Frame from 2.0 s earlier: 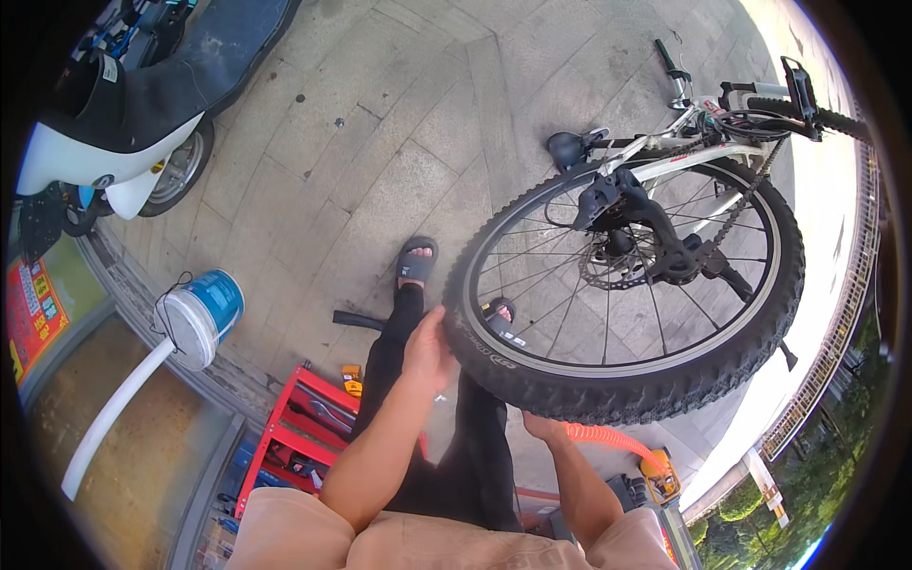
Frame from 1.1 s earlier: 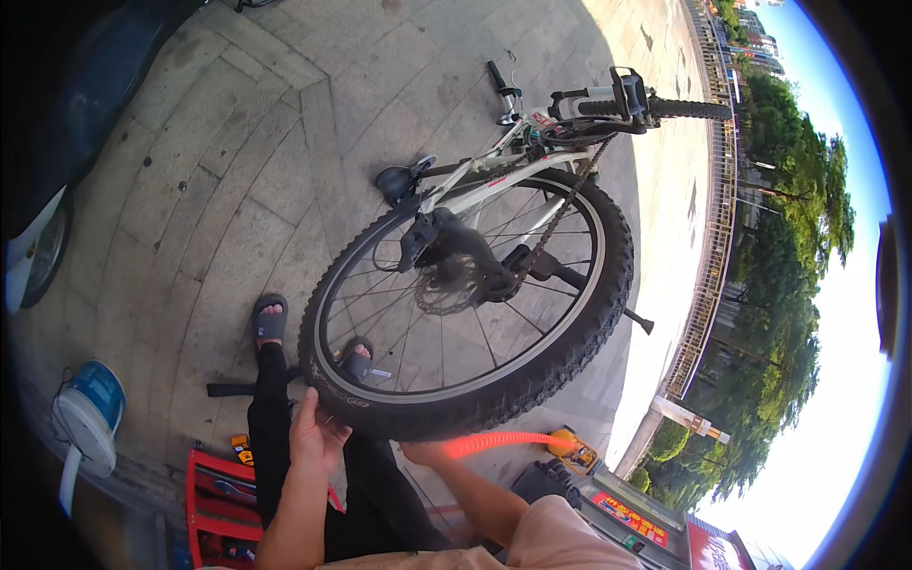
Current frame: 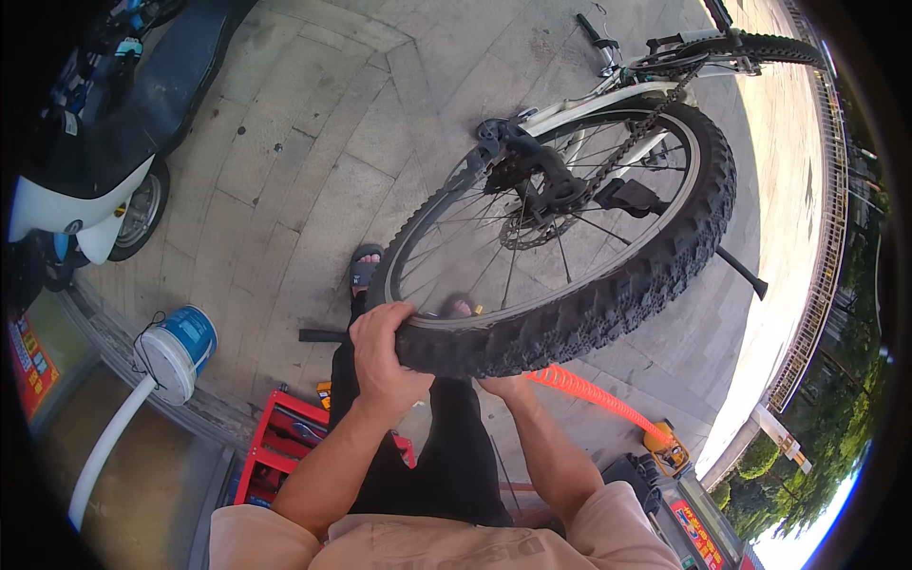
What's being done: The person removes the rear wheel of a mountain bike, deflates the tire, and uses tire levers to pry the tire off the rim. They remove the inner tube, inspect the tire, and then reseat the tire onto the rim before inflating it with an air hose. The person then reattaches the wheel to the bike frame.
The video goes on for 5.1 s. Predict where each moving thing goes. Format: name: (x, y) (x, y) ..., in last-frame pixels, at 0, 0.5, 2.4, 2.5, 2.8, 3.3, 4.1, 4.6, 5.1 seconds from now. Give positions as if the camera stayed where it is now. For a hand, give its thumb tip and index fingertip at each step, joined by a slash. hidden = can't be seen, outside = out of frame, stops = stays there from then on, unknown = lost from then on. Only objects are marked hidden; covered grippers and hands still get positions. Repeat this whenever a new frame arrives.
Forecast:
bicycle rear wheel with knobby tire: (549, 235) (492, 172) (515, 172) (515, 174) (517, 176) (512, 170) (505, 161) (520, 152) (545, 169)
orange coiled air hose with metal nozzle: (591, 393) (581, 369) (591, 371) (590, 371) (593, 371) (590, 372) (589, 372) (594, 379) (590, 382)
left hand: (437, 346)/(408, 309) (403, 332)/(394, 286) (426, 311)/(410, 268) stops
right hand: (470, 347)/(467, 328) (437, 306)/(429, 283) (462, 295)/(441, 272) (462, 297)/(441, 273) (464, 300)/(448, 279) (458, 302)/(444, 282) (448, 303)/(434, 284) (463, 305)/(451, 275) (476, 297)/(466, 265)

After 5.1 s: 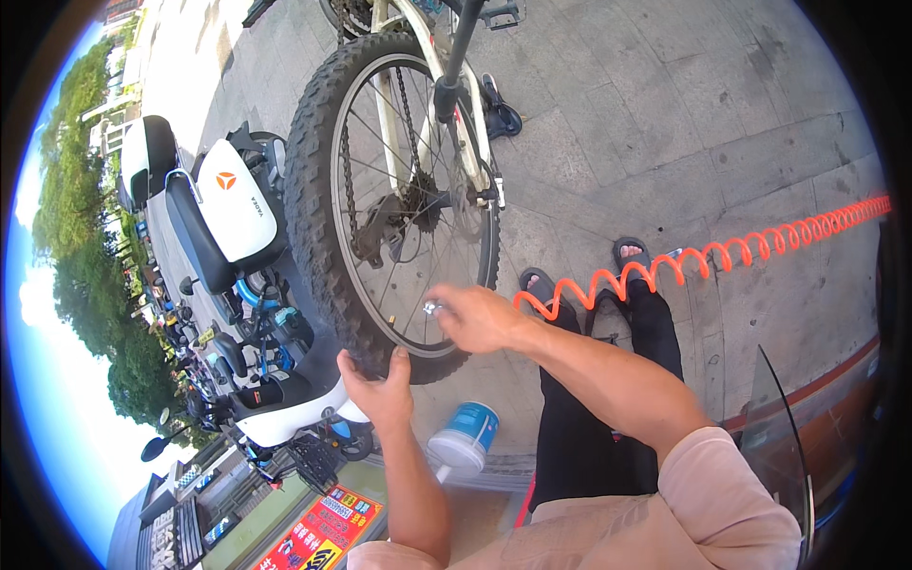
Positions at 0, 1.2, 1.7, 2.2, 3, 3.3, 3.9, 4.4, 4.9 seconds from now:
bicycle rear wheel with knobby tire: (395, 209) (391, 216) (390, 217) (391, 220) (394, 212) (393, 208) (408, 207) (398, 206) (405, 226)
orange coiled air hose with metal nozzle: (701, 259) (665, 257) (665, 251) (663, 243) (736, 252) (793, 232) (796, 130) (755, 176) (722, 176)
left hand: (402, 350)/(364, 338) (412, 347)/(374, 324) (413, 347)/(374, 323) (414, 344)/(378, 325) (420, 359)/(380, 353) (422, 353)/(377, 346) (426, 355)/(384, 365) (405, 358)/(377, 371) (390, 394)/(334, 377)
right hand: (443, 314)/(434, 297) (412, 321)/(395, 308) (413, 325)/(398, 308) (416, 325)/(402, 310) (522, 297)/(513, 280) (625, 258)/(617, 242) (640, 153)/(628, 148) (606, 213)/(593, 210) (575, 208)/(563, 203)

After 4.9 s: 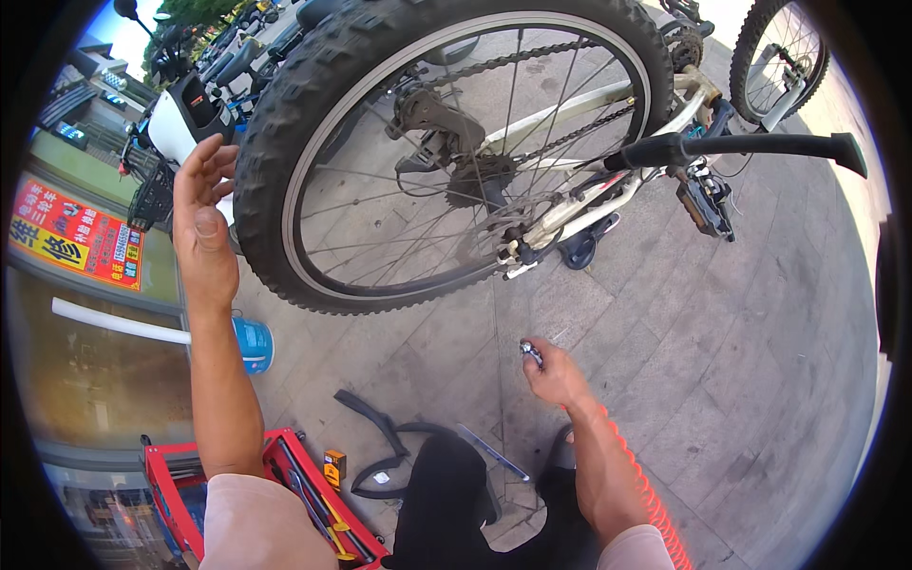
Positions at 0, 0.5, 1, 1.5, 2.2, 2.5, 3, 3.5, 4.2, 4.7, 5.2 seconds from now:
bicycle rear wheel with knobby tire: (456, 157) (420, 198) (433, 171) (424, 208) (419, 200) (450, 167) (441, 172) (437, 172) (439, 169) (438, 166) (447, 151)
orange coiled air hose with metal nozzle: (646, 492) (648, 539) (572, 416) (570, 407) (525, 376) (511, 363) (485, 340) (458, 315) (455, 315) (465, 325) (475, 327)
left hand: (212, 220)/(221, 145) (285, 282)/(284, 244) (277, 306)/(273, 257) (249, 295)/(252, 229) (284, 313)/(279, 249) (393, 302)/(381, 271) (379, 301)/(373, 271) (375, 294)/(368, 266) (374, 293)/(365, 265) (375, 294)/(364, 265) (377, 296)/(370, 271)
right hand: (531, 360)/(529, 344) (551, 359)/(551, 345) (544, 367)/(545, 353) (537, 348)/(540, 334) (496, 313)/(499, 297) (428, 285)/(425, 269) (408, 275)/(403, 267) (390, 278)/(390, 267) (389, 282)/(388, 266) stops

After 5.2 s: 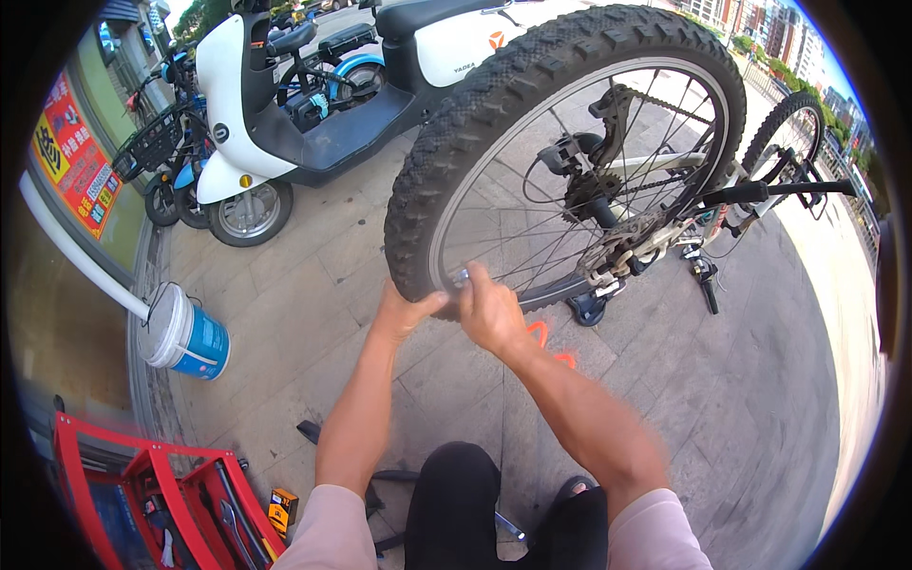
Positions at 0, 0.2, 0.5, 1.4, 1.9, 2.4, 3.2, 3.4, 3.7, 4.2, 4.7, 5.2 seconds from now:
bicycle rear wheel with knobby tire: (566, 164) (559, 171) (557, 175) (536, 151) (569, 154) (546, 153) (566, 159) (540, 154) (563, 166) (544, 179) (539, 179) (516, 168)
orange coiled air hose with metal nozzle: (550, 346) (583, 374) (646, 442) (620, 567) outside hidden hidden hidden hidden hidden outside outside
left hand: (440, 297)/(435, 268) (428, 307)/(417, 276) (436, 314)/(428, 291) (372, 276)/(347, 240) (387, 214)/(357, 158) (367, 228)/(342, 203) (412, 181)/(363, 156) (403, 277)/(356, 239) (394, 186)/(343, 125) (389, 270)/(377, 239) (376, 271)/(368, 241) (421, 326)/(408, 306)
right hand: (466, 289)/(467, 267) (512, 332)/(508, 305) (596, 403)/(598, 389) (593, 531)/(600, 530) (597, 545)/(609, 544) (599, 542)/(612, 542) (594, 508)/(605, 503) (605, 489)/(612, 483) (634, 462)/(638, 455) (641, 436)/(644, 426) (622, 454)/(624, 447) (621, 462)/(623, 456)

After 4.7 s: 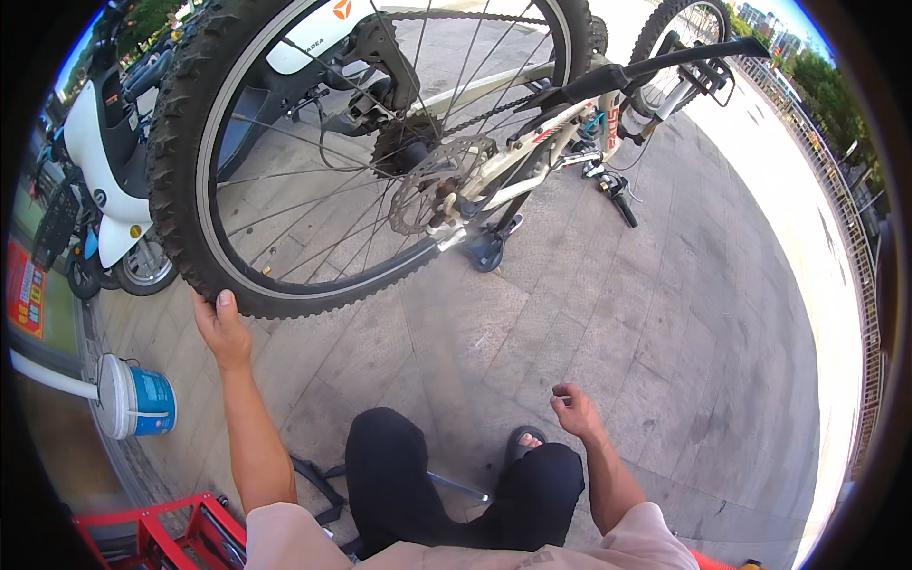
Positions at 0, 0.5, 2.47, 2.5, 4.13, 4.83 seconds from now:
bicycle rear wheel with knobby tire: (370, 142) (365, 135) (394, 166) stops
left hand: (223, 294)/(214, 266) (300, 325)/(287, 307) (376, 524)/(376, 526) (379, 533)/(379, 535) outside outside
right hand: (555, 399)/(558, 391) (558, 407)/(561, 399) (458, 378)/(454, 375) (455, 379)/(450, 376) outside unknown

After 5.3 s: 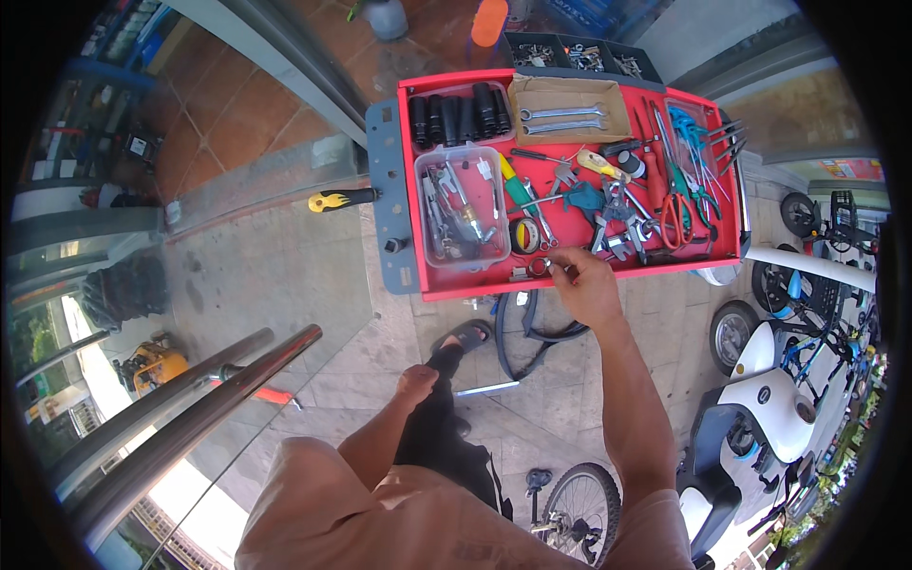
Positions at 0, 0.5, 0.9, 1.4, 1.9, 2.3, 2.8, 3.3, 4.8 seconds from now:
left hand: (437, 373)/(435, 379) (458, 377)/(451, 379) (450, 238)/(449, 232) (505, 274)/(505, 262) (442, 183)/(430, 174) (515, 176)/(505, 169) (557, 156)/(538, 141) (606, 355)/(606, 349) (603, 512)/(626, 508)
right hand: (555, 267)/(555, 253) (521, 425)/(522, 419) (527, 452)/(527, 446) (528, 478)/(526, 474) (533, 476)/(529, 471) (522, 483)/(518, 478) (511, 491)/(508, 486) (553, 457)/(554, 446) (605, 492)/(607, 489)

